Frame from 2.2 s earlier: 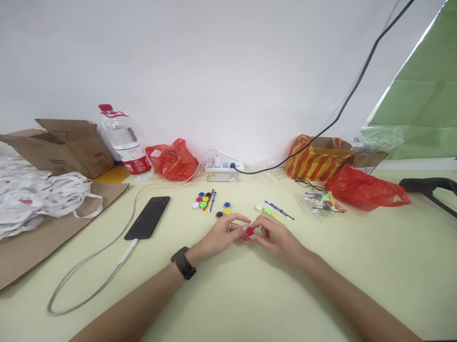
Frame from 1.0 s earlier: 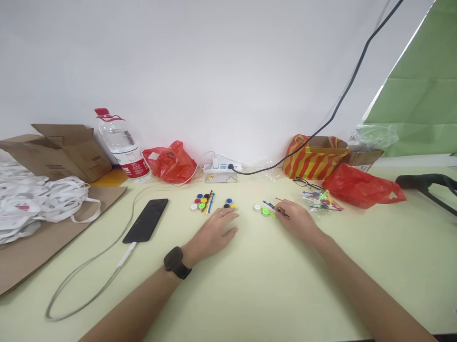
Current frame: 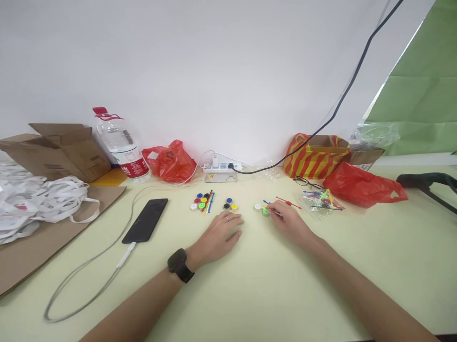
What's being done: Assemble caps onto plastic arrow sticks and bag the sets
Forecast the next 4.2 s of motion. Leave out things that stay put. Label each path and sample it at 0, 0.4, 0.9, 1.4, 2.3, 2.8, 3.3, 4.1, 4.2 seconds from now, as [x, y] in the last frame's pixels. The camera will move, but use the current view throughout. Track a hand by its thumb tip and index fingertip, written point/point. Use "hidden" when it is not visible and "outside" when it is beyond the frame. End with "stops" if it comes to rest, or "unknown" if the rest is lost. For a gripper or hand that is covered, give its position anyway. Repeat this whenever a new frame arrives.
white round cap: [257, 206] [257, 206] [238, 230] [242, 226] [248, 228] [250, 231] [250, 233] [246, 232] [246, 233]
left hand: [240, 234]/[249, 225] [239, 234]/[247, 225] [243, 234]/[245, 232] [252, 233]/[252, 226] [252, 238]/[255, 224] [252, 242]/[259, 226] [250, 240]/[260, 228] [248, 238]/[252, 237] [249, 238]/[253, 238]
right hand: [271, 212]/[267, 213] [271, 212]/[266, 214] [254, 240]/[250, 244] [255, 228]/[251, 229] [253, 230]/[257, 231] [252, 231]/[254, 231] [252, 230]/[254, 234] stops

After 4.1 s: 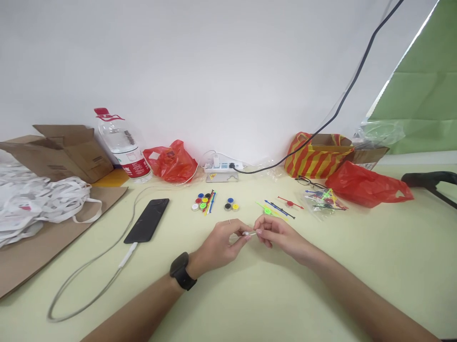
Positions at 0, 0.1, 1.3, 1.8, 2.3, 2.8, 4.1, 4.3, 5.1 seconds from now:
white round cap: [248, 233] [247, 234] [247, 226] [245, 224] [246, 223] [245, 224] [248, 223] [249, 225] [253, 231]
white arrow stick: [251, 234] [251, 235] [250, 227] [248, 228] [249, 226] [248, 225] [252, 229] [251, 226] [256, 235]
left hand: [250, 238]/[254, 237] [250, 239]/[254, 238] [249, 227]/[246, 224] [248, 225]/[244, 222] [247, 223]/[244, 221] [247, 222]/[244, 220] [249, 228]/[247, 224] [250, 229]/[249, 226] [255, 236]/[254, 231]
right hand: [256, 231]/[257, 234] [256, 231]/[258, 234] [269, 221]/[267, 239] [277, 206]/[270, 230] [269, 216]/[253, 224] [268, 218]/[251, 224] [258, 222]/[262, 231] [255, 225]/[261, 234] [254, 230]/[258, 240]

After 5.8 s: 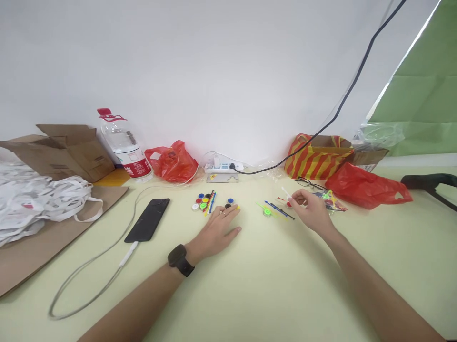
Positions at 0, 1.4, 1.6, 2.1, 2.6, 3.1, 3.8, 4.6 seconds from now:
yellow round cap: [237, 207] [245, 230] [246, 232] [246, 233] [244, 236] [244, 228] [246, 223] [248, 228]
yellow arrow stick: [269, 211] [275, 206] [275, 206] [284, 203] [292, 191] [288, 194] [250, 218] [248, 227]
left hand: [239, 230]/[244, 212] [246, 235]/[250, 232] [246, 238]/[250, 233] [246, 240]/[250, 235] [249, 242]/[245, 237] [249, 234]/[248, 228] [253, 233]/[252, 220] [255, 234]/[256, 228]
right hand: [290, 199]/[292, 202] [285, 211]/[282, 215] [284, 213]/[281, 216] [289, 206]/[282, 204] [295, 195]/[290, 194] [290, 194]/[289, 201] [262, 224]/[260, 222] [258, 228]/[257, 229]

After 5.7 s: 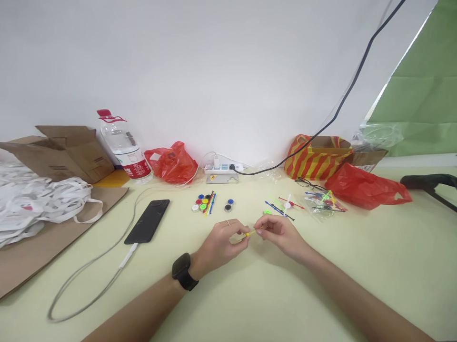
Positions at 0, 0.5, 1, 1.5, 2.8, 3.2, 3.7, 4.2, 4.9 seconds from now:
yellow round cap: [247, 235] [255, 231] [251, 224] [250, 226] [224, 207] [225, 208] [228, 211] [229, 211] [233, 214]
yellow arrow stick: [249, 234] [255, 236] [253, 234] [252, 231] [222, 209] [222, 209] [225, 213] [228, 210] [233, 213]
blue arrow stick: [275, 208] [275, 208] [275, 208] [275, 208] [272, 210] [273, 212] [285, 214] hidden hidden
black arrow stick: [283, 213] [283, 213] [283, 213] [283, 213] hidden hidden [284, 232] hidden hidden
left hand: [248, 237]/[251, 236] [255, 236]/[261, 226] [252, 230]/[249, 224] [250, 228]/[248, 222] [222, 202]/[224, 206] [222, 203]/[223, 208] [226, 205]/[227, 208] [228, 206]/[228, 209] [232, 210]/[232, 212]
right hand: [257, 231]/[256, 230] [264, 222]/[263, 221] [264, 224]/[260, 207] [272, 223]/[277, 239] [285, 212]/[283, 217] [288, 217]/[284, 220] [291, 222]/[287, 218] [277, 212]/[277, 206] [280, 210]/[277, 211]

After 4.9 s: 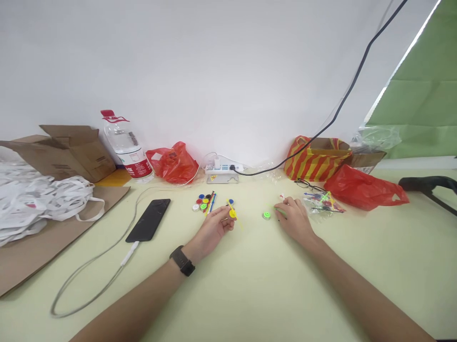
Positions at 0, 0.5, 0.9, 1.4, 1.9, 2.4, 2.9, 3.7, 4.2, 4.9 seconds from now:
yellow round cap: [233, 214] [235, 216] [241, 222] [245, 229] [247, 235] [246, 233] [251, 220] [282, 210] stops
yellow arrow stick: [233, 213] [234, 216] [241, 222] [245, 231] [249, 236] [246, 234] [249, 220] [282, 211] [282, 205] [282, 205]
green round cap: [266, 215] [266, 215] [266, 215] [266, 215] [266, 215] [266, 215] [266, 215] [266, 215] [257, 233] [243, 228]
green arrow stick: [279, 213] [275, 204] [267, 212] [261, 235] [263, 237] [264, 240] [270, 220] [283, 219] [276, 229] [261, 224]
left hand: [232, 209]/[232, 211] [235, 212]/[235, 213] [241, 216]/[243, 221] [247, 221]/[249, 228] [251, 226]/[251, 234] [249, 225]/[248, 232] [242, 217]/[246, 222] [239, 215]/[245, 222] [254, 251]/[262, 229] [250, 235]/[250, 226]
right hand: [279, 211]/[276, 211] [280, 206]/[277, 207] [265, 219]/[262, 213] [254, 238]/[253, 240] [259, 234]/[250, 221] [258, 235]/[255, 232] [262, 220]/[262, 230] [277, 212]/[276, 210] [267, 224]/[262, 221] [263, 227]/[263, 226]

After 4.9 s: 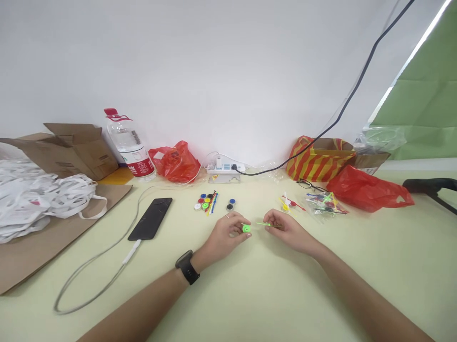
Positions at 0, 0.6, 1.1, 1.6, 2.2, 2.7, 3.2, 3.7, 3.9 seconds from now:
green arrow stick: [264, 224] [255, 227] [250, 225] [246, 233] [250, 230] [250, 233] [251, 227] stops
right hand: [266, 228]/[266, 226] [262, 227]/[253, 224] [259, 229]/[256, 231] [259, 232]/[257, 235] [260, 233]/[254, 236] [263, 225]/[257, 217] [271, 219]/[279, 248] [261, 225]/[257, 231] [262, 225]/[255, 229]

